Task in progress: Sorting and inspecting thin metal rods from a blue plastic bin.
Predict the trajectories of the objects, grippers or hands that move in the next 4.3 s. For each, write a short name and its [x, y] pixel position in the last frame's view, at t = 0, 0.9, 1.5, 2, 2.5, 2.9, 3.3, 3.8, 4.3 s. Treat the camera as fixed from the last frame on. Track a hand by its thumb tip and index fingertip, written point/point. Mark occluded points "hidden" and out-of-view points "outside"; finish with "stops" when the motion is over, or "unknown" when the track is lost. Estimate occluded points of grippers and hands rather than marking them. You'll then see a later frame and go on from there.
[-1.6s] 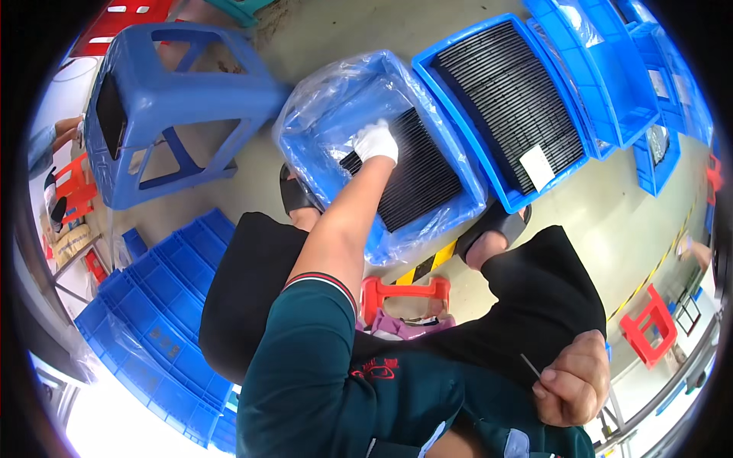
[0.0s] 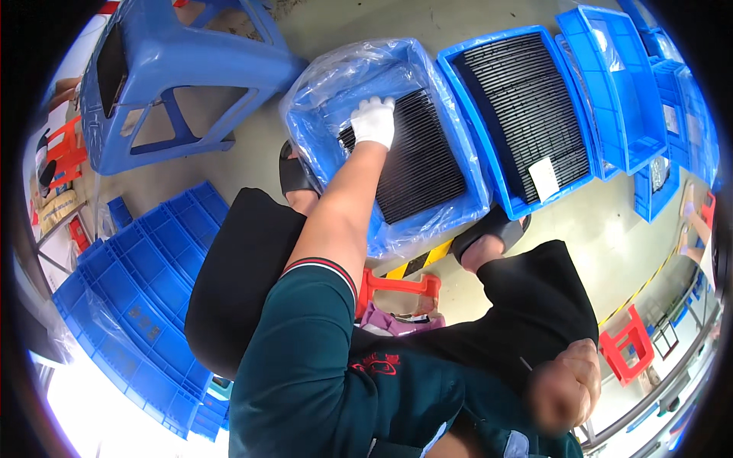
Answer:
bundle of thin black rods: hidden hidden hidden hidden [506, 71] [513, 73] [512, 75] [526, 142] [465, 244]
small thin metal pin tool: [527, 365] [523, 373] [518, 378] [546, 381] [583, 367] [585, 369] [585, 362] [585, 352] [585, 339]
left hand: [385, 110]/[387, 103] [359, 137]/[352, 142] [355, 127]/[371, 127] [500, 102]/[492, 74] [512, 99]/[510, 75] [517, 96]/[513, 75] [517, 80]/[510, 72] [534, 144]/[548, 128] [481, 204]/[511, 191]
right hand: [530, 379]/[541, 378] [526, 382]/[538, 379] [518, 391]/[533, 386] [539, 392]/[554, 392] [578, 392]/[591, 377] [579, 393]/[593, 380] [581, 390]/[594, 376] [550, 388]/[570, 387] [603, 345]/[605, 334]

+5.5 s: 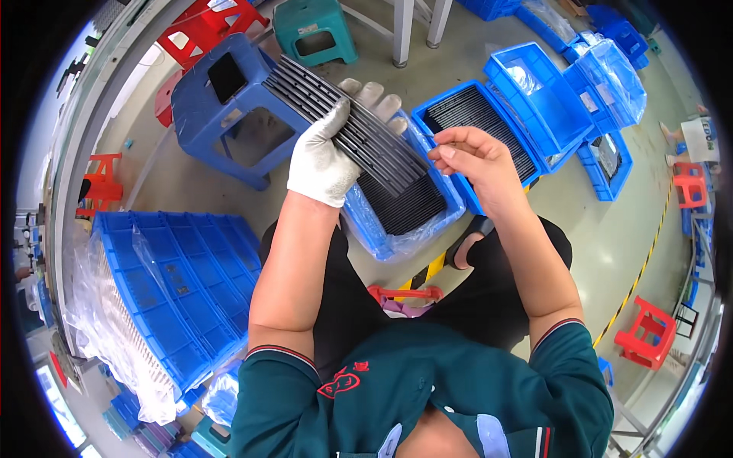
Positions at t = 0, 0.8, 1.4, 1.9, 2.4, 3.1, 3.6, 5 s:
left hand: [341, 101]/[353, 86] [341, 103]/[353, 85] [331, 101]/[340, 84] [336, 102]/[343, 84] [333, 103]/[344, 86] [338, 105]/[348, 88] [337, 106]/[344, 91] [355, 116]/[366, 107]
right hand: [445, 146]/[438, 135] [407, 186]/[402, 164] [402, 183]/[399, 173] [401, 185]/[400, 168] [419, 166]/[422, 151] [418, 168]/[420, 152] [427, 158]/[429, 144] [433, 157]/[422, 160]

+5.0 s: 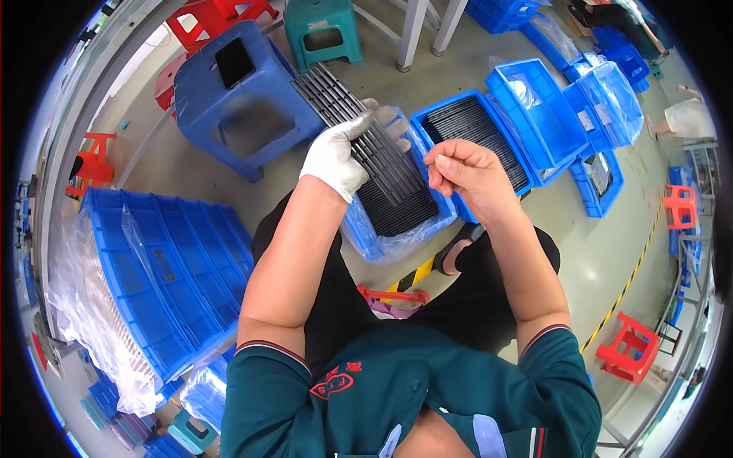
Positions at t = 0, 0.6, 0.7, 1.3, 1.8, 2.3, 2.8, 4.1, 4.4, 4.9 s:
right hand: [437, 158]/[426, 160] [426, 172]/[426, 166] [425, 173]/[427, 168] [428, 177]/[431, 174] [423, 173]/[426, 169] [421, 182]/[418, 177] [419, 176]/[417, 172] [411, 176]/[413, 173] [410, 180]/[407, 175] [406, 182]/[404, 179]

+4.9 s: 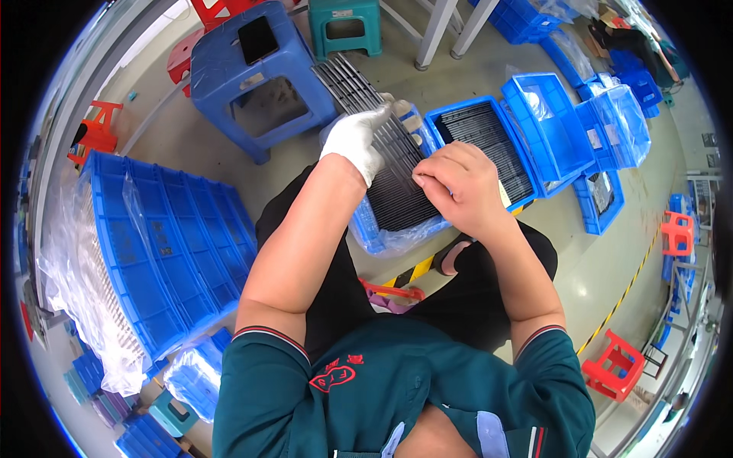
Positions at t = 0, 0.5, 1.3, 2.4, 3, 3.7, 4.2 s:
bundle of thin black rods: [371, 123] [374, 120] [371, 119] [373, 192] [374, 156] [377, 149] [373, 148]
left hand: [382, 102]/[390, 98] [385, 96]/[394, 93] [385, 96]/[394, 93] [389, 191]/[382, 193] [377, 155]/[375, 153] [380, 151]/[378, 144] [399, 164]/[381, 145]
right hand: [425, 176]/[424, 172] [424, 174]/[427, 170] [427, 170]/[426, 166] [502, 240]/[509, 235] [520, 244]/[527, 231] stops

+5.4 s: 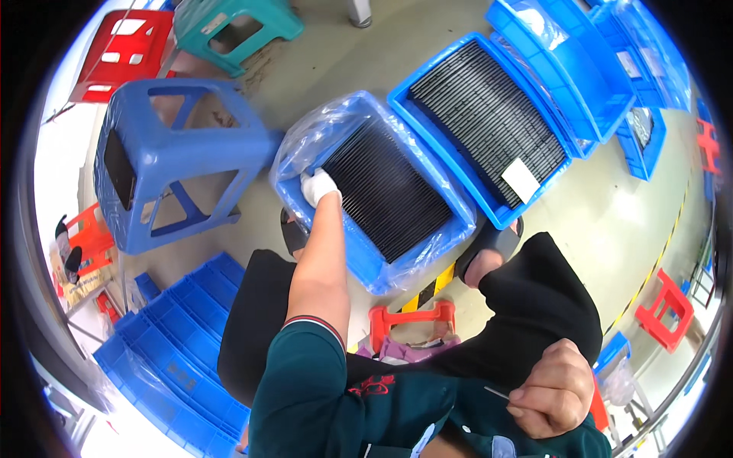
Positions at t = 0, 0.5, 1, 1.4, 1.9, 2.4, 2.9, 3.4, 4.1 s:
bundle of thin black rods: hidden hidden [467, 106] [467, 105] [466, 105] [450, 129] [393, 247] [360, 378] [250, 307]
small thin metal pin tool: [497, 393] [533, 379] hidden hidden hidden hidden hidden [477, 359] [434, 308]
left hand: [308, 168]/[297, 166] [377, 130]/[370, 124] [478, 130]/[471, 103] [478, 128]/[470, 103] [470, 109]/[465, 97] [453, 122]/[462, 115] [390, 245]/[396, 187] [305, 368]/[321, 358] [201, 298]/[206, 258]
right hand: [508, 404]/[515, 399] [537, 394]/[548, 387] [556, 389]/[561, 378] [576, 386]/[588, 371] [580, 387]/[591, 367] [560, 395]/[570, 385] [556, 353]/[562, 351] [528, 360]/[526, 348] [484, 311]/[454, 285]

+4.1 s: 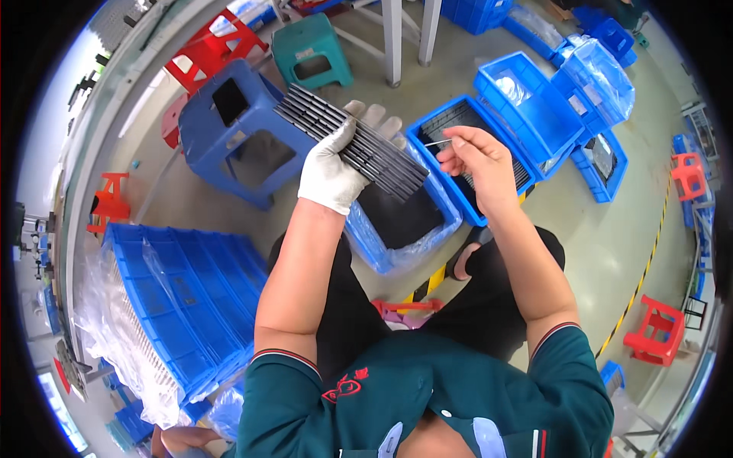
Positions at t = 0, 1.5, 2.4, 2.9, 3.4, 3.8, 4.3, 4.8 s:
bundle of thin black rods: [353, 142] [339, 148] [339, 153] stops
small thin metal pin tool: [438, 143] hidden [413, 171] [398, 182] [398, 185] [398, 180] [396, 183] hidden
left hand: [345, 117]/[358, 103] [334, 128]/[349, 114] [337, 130]/[349, 121] [347, 136]/[354, 127] stops
right hand: [457, 137]/[444, 132] [408, 182]/[410, 181] [420, 164]/[412, 159] [406, 179]/[408, 173] [407, 180]/[408, 174] [406, 179]/[408, 172] [404, 181]/[406, 176] [400, 188]/[399, 185]

